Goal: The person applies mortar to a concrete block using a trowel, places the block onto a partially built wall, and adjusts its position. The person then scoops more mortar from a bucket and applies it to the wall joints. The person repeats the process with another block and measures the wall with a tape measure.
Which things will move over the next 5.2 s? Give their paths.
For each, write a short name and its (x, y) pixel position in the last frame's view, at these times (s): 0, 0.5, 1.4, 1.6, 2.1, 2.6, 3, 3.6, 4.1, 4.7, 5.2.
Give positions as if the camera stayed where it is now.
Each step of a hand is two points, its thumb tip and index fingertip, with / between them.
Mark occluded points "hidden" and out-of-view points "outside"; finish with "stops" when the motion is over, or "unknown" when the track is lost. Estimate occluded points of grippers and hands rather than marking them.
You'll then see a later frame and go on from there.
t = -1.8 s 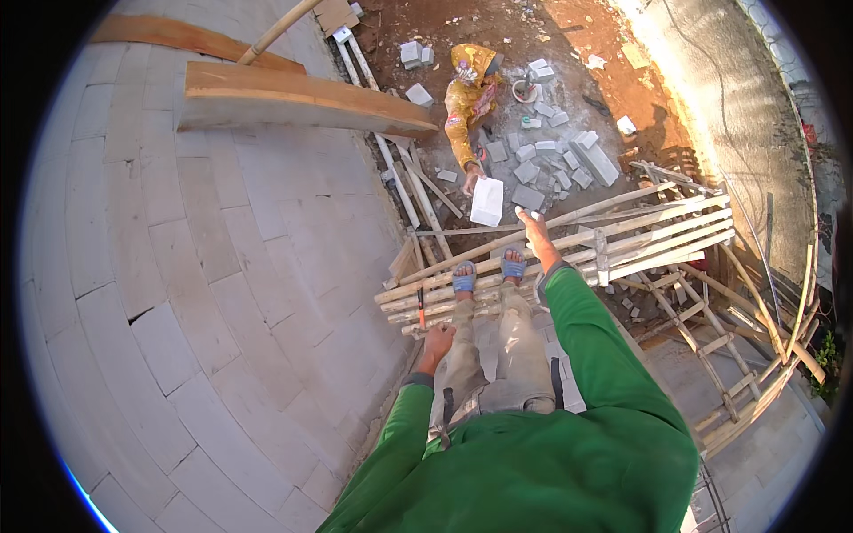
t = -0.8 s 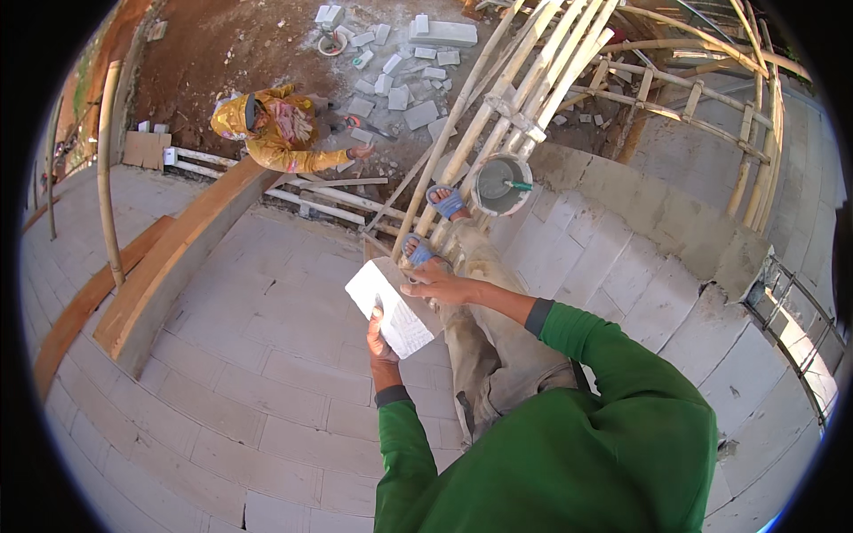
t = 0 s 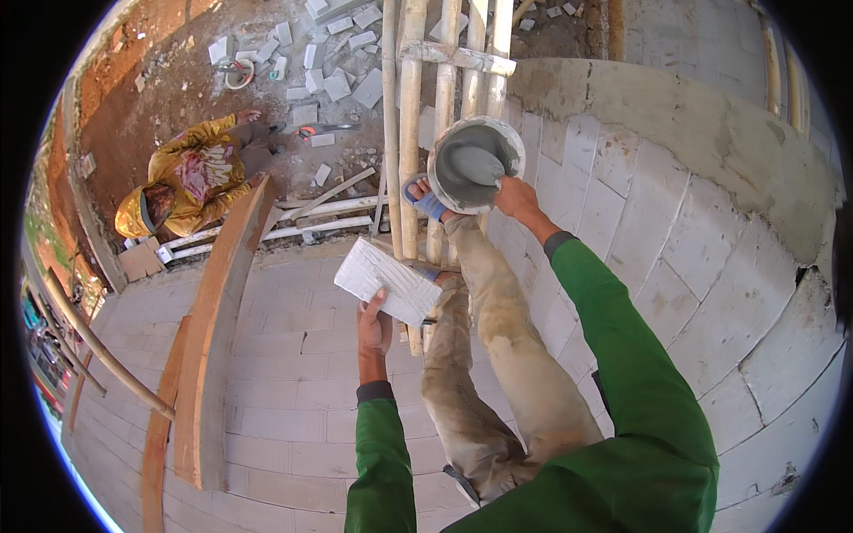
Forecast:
small white concrete block: (386, 281) (449, 183) (441, 163) (446, 159) (433, 160) (332, 242) (379, 311) (604, 402) (735, 332) (602, 483) outside
green-handled trowel: (485, 169) (535, 205) (574, 227) (550, 247) (514, 230) (504, 169) (504, 169) hidden hidden hidden hidden
left hand: (380, 292)/(379, 276) (460, 207)/(449, 175) (456, 172)/(460, 153) (468, 157)/(470, 141) (474, 173)/(462, 142) (377, 415)/(345, 270) outside/(491, 521) (704, 531)/(705, 444) (779, 419)/(757, 366) (652, 389)/(649, 376) outside
right hand: (499, 194)/(504, 188) (520, 262)/(528, 248) (550, 285)/(558, 265) (535, 269)/(550, 247) (506, 220)/(521, 196) (484, 270)/(493, 257) (556, 394)/(532, 371) outside/(758, 508) outside/(717, 511) outside outside

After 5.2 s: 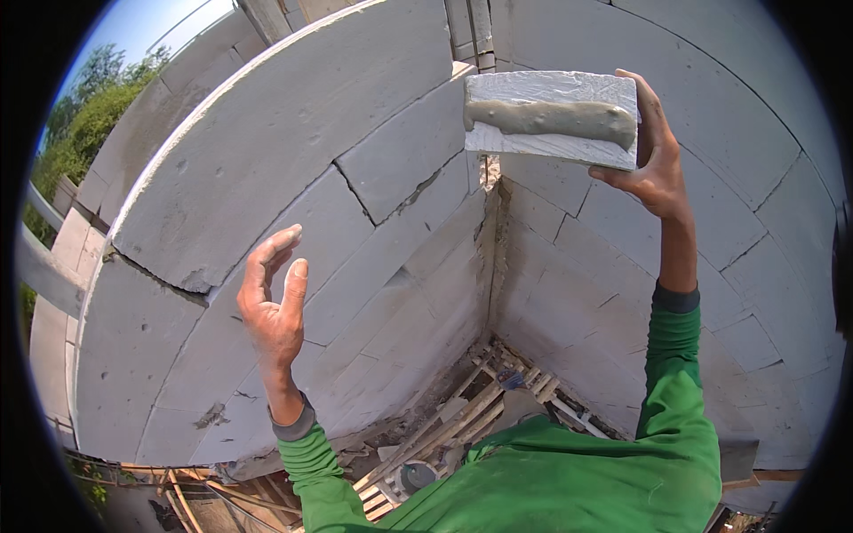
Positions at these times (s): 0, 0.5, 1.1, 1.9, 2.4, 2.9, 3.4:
small white concrete block: (550, 120) (485, 9) (457, 26) (462, 23) (459, 25) (459, 44) (456, 42)
left hand: (300, 265)/(291, 238) (324, 79)/(279, 45) (322, 82)/(274, 47) (465, 22)/outside (460, 18)/outside (450, 4)/outside (450, 3)/outside
right hand: (594, 177)/(619, 75) (511, 16)/outside (476, 15)/outside outside outside unknown

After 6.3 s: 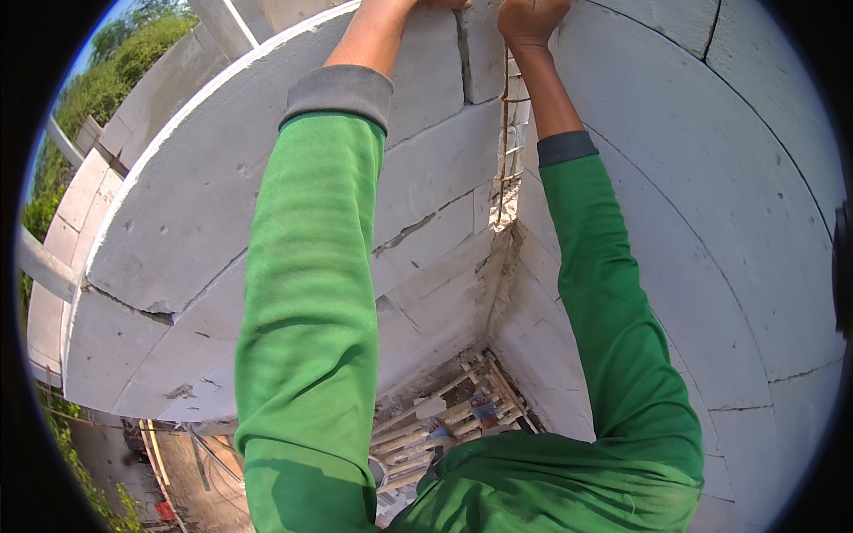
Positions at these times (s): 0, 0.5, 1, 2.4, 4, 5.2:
right hand: outside (511, 57)/(513, 52) (514, 100)/(516, 72) (468, 367)/(470, 363) (431, 413)/(432, 409) (429, 455)/(428, 437)

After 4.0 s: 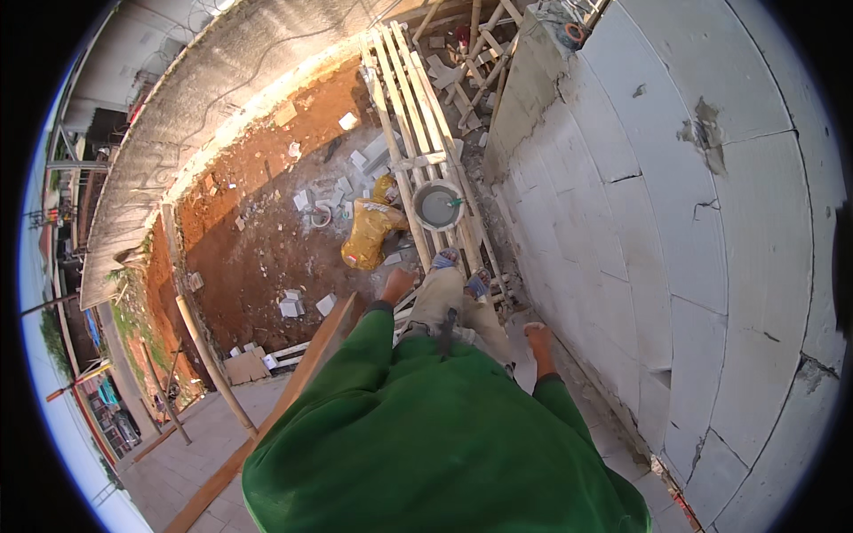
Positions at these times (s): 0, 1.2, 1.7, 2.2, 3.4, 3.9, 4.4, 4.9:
green-handled trowel: (450, 203) (450, 203) (486, 272) (503, 245) (492, 257) (514, 267) (565, 347) (600, 367)
white mortar bucket: (439, 205) (457, 219) (487, 263) (520, 256) (533, 261) (535, 278) (560, 346) (573, 342)
left hand: (414, 275)/(409, 280) (439, 232)/(438, 232) (443, 281)/(452, 272) (482, 258)/(481, 237) (494, 254)/(506, 238) (497, 267)/(507, 257) (535, 346)/(530, 339) (537, 344)/(541, 331)
right hand: (524, 328)/(526, 327) (476, 316)/(494, 314) (512, 308)/(519, 296) (511, 306)/(521, 303) (502, 313)/(510, 308) (510, 334)/(524, 326) (551, 395)/(547, 401) (607, 446)/(603, 444)

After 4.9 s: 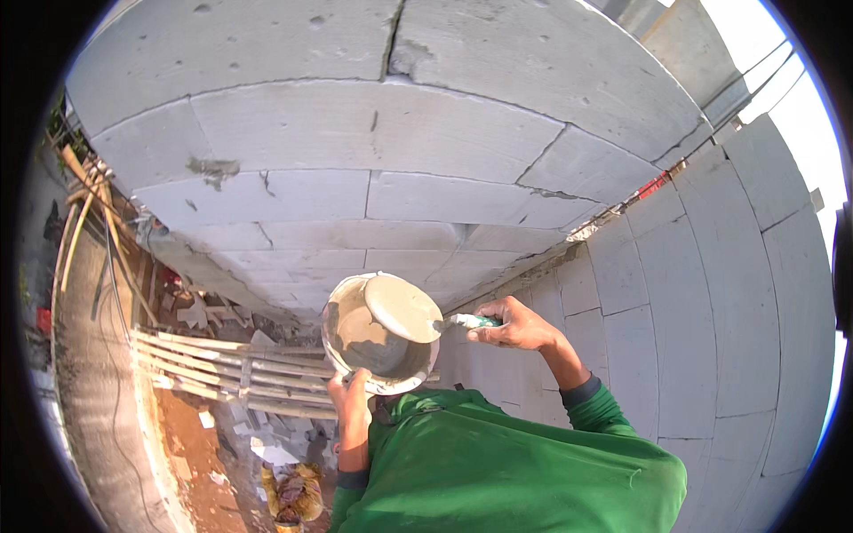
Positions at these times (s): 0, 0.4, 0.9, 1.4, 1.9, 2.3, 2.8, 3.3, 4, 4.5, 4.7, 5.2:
green-handled trowel: (418, 313) (685, 99) (705, 103) (677, 68) (638, 32) (667, 60) (706, 90) (703, 103) (647, 24) (639, 29) (624, 30) (383, 343)
left hand: (367, 372)/(361, 362) (361, 366)/(351, 350) (364, 375)/(351, 361) (369, 371)/(359, 363) (371, 371)/(363, 366) (359, 373)/(348, 361) (353, 376)/(340, 361) (360, 375)/(348, 359) (361, 377)/(353, 368) (357, 384)/(349, 376) (357, 383)/(347, 373) (370, 370)/(365, 359)
right hand: (470, 336)/(480, 334) (733, 159)/(716, 159) (715, 135)/(723, 129) (700, 107)/(705, 98) (675, 78)/(678, 66) (696, 101)/(700, 89) (717, 128)/(722, 117) (716, 140)/(719, 129) (680, 76)/(681, 60) (675, 75)/(678, 61) (643, 118)/(652, 108) (430, 366)/(431, 358)

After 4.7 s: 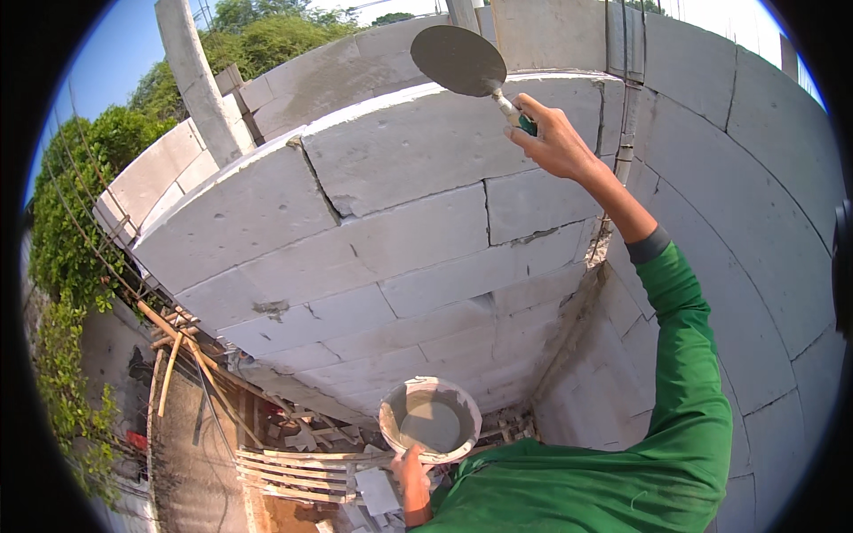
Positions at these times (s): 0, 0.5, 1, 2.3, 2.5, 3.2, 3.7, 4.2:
green-handled trowel: (471, 71) (451, 418) (455, 408) (536, 48) (570, 47) (635, 112) (442, 415) (417, 459)
white mortar bucket: (429, 420) (433, 405) (442, 405) (424, 422) (412, 427) (430, 420) (419, 441) (407, 459)
left hand: (418, 449)/(413, 444) (422, 434)/(420, 427) (430, 436)/(427, 432) (413, 452)/(407, 450) (404, 455)/(396, 450) (423, 443)/(421, 439) (417, 462)/(418, 467) (405, 472)/(401, 479)
right hand: (511, 132)/(518, 117) (475, 421)/(476, 415) (474, 415)/(473, 408) (587, 65)/(579, 48) (619, 71)/(612, 52) (641, 159)/(656, 155) (449, 425)/(448, 411) (447, 451)/(450, 440)

